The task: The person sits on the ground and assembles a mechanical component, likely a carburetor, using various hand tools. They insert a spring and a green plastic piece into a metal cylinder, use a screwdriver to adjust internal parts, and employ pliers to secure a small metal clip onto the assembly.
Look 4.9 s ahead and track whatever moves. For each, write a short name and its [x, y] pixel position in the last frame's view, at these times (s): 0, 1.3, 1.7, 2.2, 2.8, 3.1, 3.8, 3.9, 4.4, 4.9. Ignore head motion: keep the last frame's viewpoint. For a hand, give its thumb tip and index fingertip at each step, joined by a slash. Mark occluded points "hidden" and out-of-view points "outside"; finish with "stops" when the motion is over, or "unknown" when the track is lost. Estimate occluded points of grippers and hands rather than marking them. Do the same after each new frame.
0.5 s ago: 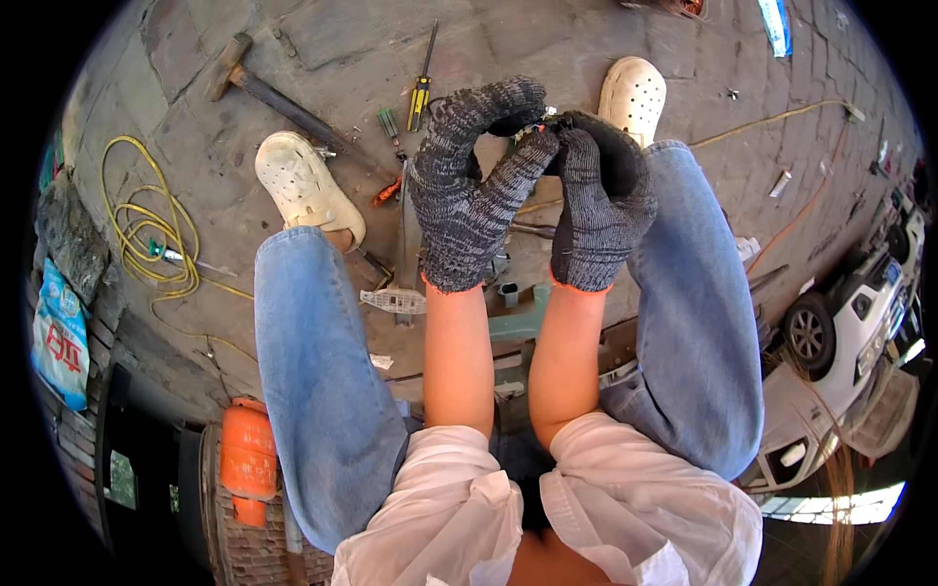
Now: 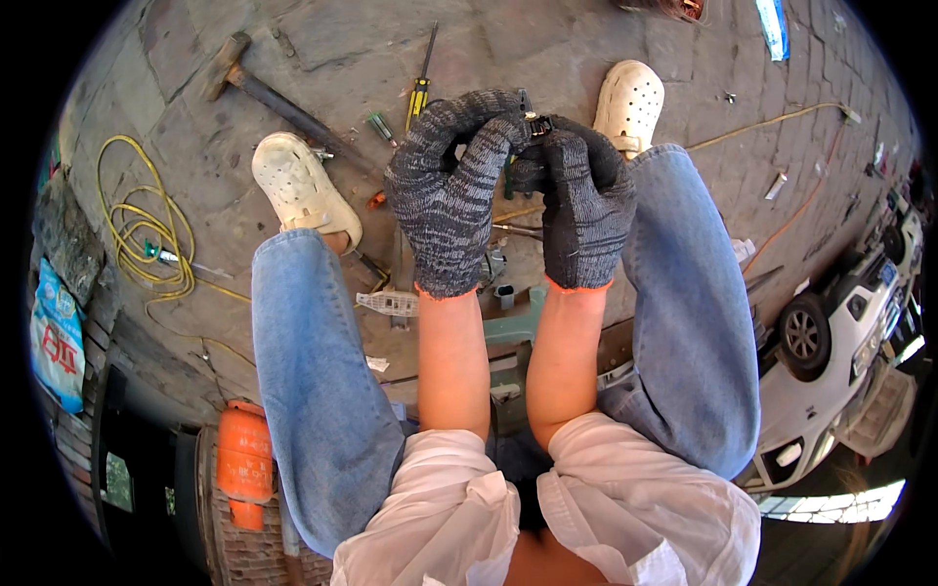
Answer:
small black plastic component: [536, 126] [491, 114] [518, 113] [462, 116] [478, 124] [486, 136] outside outside stops
small metal clip: [728, 98] [728, 98] [728, 98] [728, 98] [702, 85] [690, 79] outside stops
left hand: [505, 126]/[500, 104] [468, 115]/[465, 105] [498, 131]/[487, 110] [451, 123]/[446, 113] [461, 134]/[457, 122] [467, 151]/[447, 126] outside outside outside outside
right hand: [561, 141]/[551, 124] [519, 118]/[508, 110] [534, 125]/[528, 103] [670, 86]/[678, 83] [715, 94]/[719, 93] [688, 85]/[697, 92] outside outside outside outside

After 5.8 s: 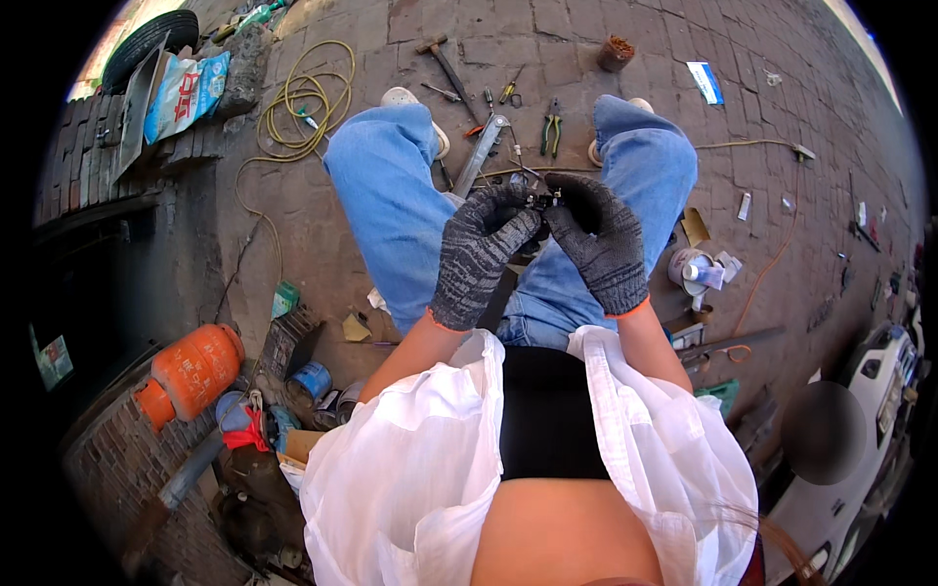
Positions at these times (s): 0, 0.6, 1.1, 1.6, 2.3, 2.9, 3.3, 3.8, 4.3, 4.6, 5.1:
small black plastic component: [539, 201] [525, 195] [523, 182] [560, 170] [570, 194] [587, 143] [593, 151] [573, 123] stops
left hand: [533, 222]/[533, 201] [526, 222]/[527, 216] [515, 221]/[514, 216] [467, 115]/[464, 112] [497, 197]/[484, 204] [496, 188]/[501, 189] [509, 153]/[514, 155] [525, 148]/[516, 149] [519, 162]/[513, 160] [514, 162]/[508, 159] [485, 169]/[466, 161]
right hand: [556, 217]/[556, 185] [530, 226]/[531, 197] [525, 213]/[523, 196] [546, 186]/[553, 186] [560, 208]/[569, 207] [576, 149]/[585, 152] [580, 155]/[593, 156] [570, 145]/[577, 145] [536, 148]/[530, 148] [536, 146]/[529, 146] [567, 156]/[564, 161]

